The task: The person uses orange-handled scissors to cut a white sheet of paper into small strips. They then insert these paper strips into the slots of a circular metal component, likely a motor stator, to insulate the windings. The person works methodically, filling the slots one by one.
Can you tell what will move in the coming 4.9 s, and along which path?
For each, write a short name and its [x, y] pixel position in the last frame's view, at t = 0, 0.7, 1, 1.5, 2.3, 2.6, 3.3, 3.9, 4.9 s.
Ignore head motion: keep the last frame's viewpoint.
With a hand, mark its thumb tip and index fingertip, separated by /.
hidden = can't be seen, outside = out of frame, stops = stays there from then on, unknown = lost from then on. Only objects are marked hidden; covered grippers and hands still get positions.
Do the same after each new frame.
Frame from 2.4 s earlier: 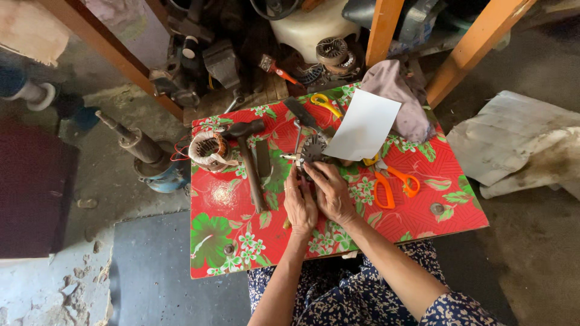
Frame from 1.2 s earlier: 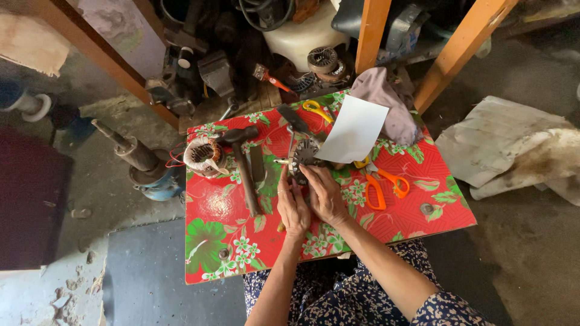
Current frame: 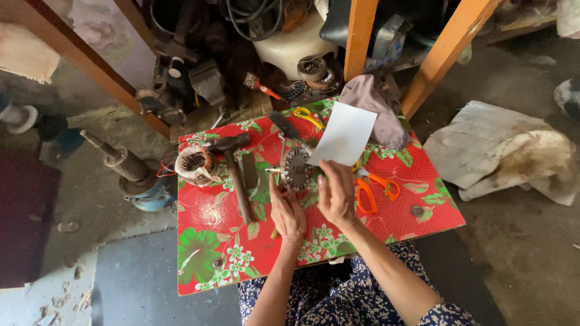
white paper sheet: [345, 135] [345, 138] [354, 138] [334, 209] stops
left hand: [289, 189]/[270, 176] [293, 187]/[271, 174] [291, 188]/[270, 175] [291, 188]/[269, 175] [293, 188]/[271, 175] [295, 189]/[271, 177] [293, 188]/[269, 175] [291, 189]/[269, 177] [278, 158]/[275, 154]
right hand: [322, 175]/[323, 160] [356, 152]/[370, 138] [369, 148]/[377, 134] [366, 148]/[372, 134] [483, 176]/[529, 176] [476, 175]/[506, 174] [389, 152]/[393, 145] [389, 152]/[388, 161] [353, 161]/[358, 151]

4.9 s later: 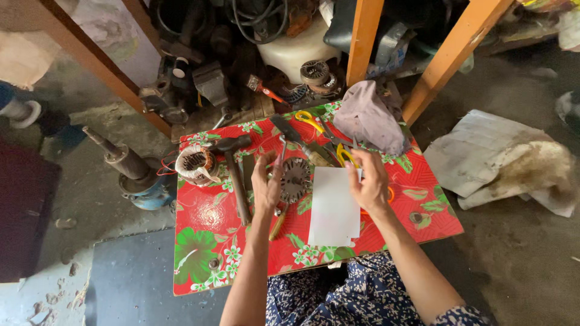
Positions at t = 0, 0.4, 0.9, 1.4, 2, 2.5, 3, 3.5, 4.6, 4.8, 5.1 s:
left hand: [277, 159]/[274, 155] [279, 151]/[286, 150] [282, 151]/[288, 147] [282, 152]/[288, 150] [280, 150]/[288, 150] [280, 149]/[288, 150] [282, 149]/[288, 146] [283, 150]/[287, 147] [283, 151]/[286, 148] [283, 151]/[283, 145] [284, 152]/[280, 145]
right hand: [351, 164]/[355, 154] [297, 176]/[299, 157] stops

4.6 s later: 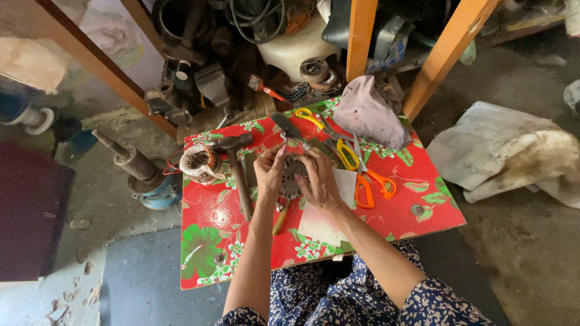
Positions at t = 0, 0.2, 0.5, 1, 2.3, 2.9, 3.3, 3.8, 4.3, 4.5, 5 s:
small white paper strip: hidden hidden hidden hidden hidden hidden hidden hidden [300, 159] [310, 163] [329, 173]
left hand: [283, 149]/[286, 147] [283, 149]/[283, 144] [284, 150]/[280, 144] [285, 149]/[274, 141] [285, 149]/[283, 142] [286, 149]/[285, 143] [285, 149]/[285, 144] [284, 150]/[284, 144] [284, 150]/[284, 145] [282, 150]/[277, 145] [335, 177]/[324, 170]
right hand: [296, 175]/[300, 156] [296, 175]/[301, 155] [295, 175]/[301, 155] [296, 174]/[300, 155] [297, 173]/[302, 154] [299, 160]/[304, 153] [298, 157]/[302, 155] [299, 158]/[305, 154] [305, 158]/[310, 154] [317, 162]/[319, 159] [334, 168]/[338, 168]

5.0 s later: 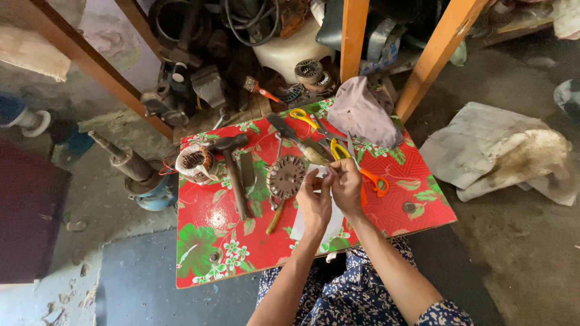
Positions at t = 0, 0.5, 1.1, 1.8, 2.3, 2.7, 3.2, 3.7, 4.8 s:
small white paper strip: [324, 172] [324, 171] [326, 173] [323, 175] [324, 174] [324, 175] [322, 183] [311, 183] [294, 159]
left hand: [329, 176]/[319, 169] [320, 173]/[322, 176] [322, 172]/[320, 177] [320, 171]/[321, 174] [320, 172]/[321, 174] [319, 175]/[320, 172] [316, 181]/[318, 181] [307, 176]/[307, 178] [276, 150]/[277, 157]
right hand: [329, 168]/[332, 168] [327, 174]/[327, 166] [330, 177]/[330, 172] [324, 181]/[324, 169] [328, 177]/[325, 170] [326, 176]/[323, 173] [322, 183]/[321, 182] [314, 180]/[314, 179] [298, 160]/[298, 158]

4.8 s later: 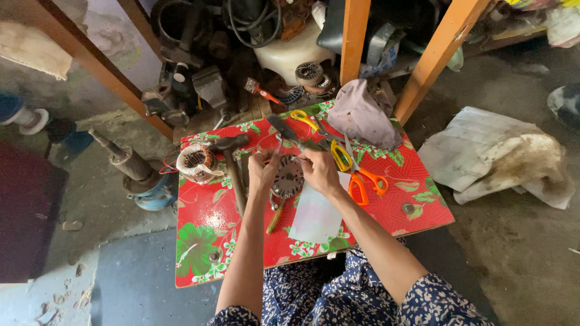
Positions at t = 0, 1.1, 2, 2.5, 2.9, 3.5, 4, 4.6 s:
left hand: [278, 149]/[278, 156] [284, 163]/[293, 160] [282, 165]/[291, 161] [286, 169]/[293, 165] [286, 170]/[292, 164] [288, 168]/[294, 161] [287, 172]/[284, 147] [286, 174]/[288, 146]
right hand: [299, 160]/[299, 158] [306, 169]/[305, 165] [306, 174]/[303, 169] [305, 173]/[299, 162] [307, 175]/[296, 163] [306, 173]/[297, 164] [302, 180]/[298, 169] [303, 179]/[296, 170]

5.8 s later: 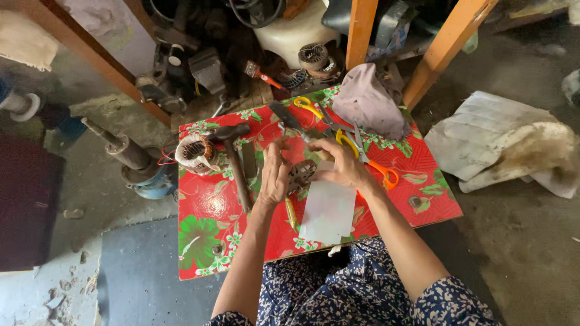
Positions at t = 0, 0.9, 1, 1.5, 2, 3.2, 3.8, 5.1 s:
round slotted metal stator: [301, 176] [297, 174] [297, 175] [297, 174] [298, 173] [290, 168] stops
left hand: [286, 164]/[286, 139] [286, 165]/[290, 148] [286, 164]/[291, 148] [285, 160]/[291, 148] [287, 160]/[292, 147] [260, 172]/[255, 161] stops
right hand: [312, 179]/[308, 148] [306, 172]/[302, 161] [306, 173]/[301, 162] [306, 173]/[298, 162] [306, 170]/[299, 159] [314, 168]/[322, 147] [314, 166]/[319, 146] [316, 163]/[318, 147]

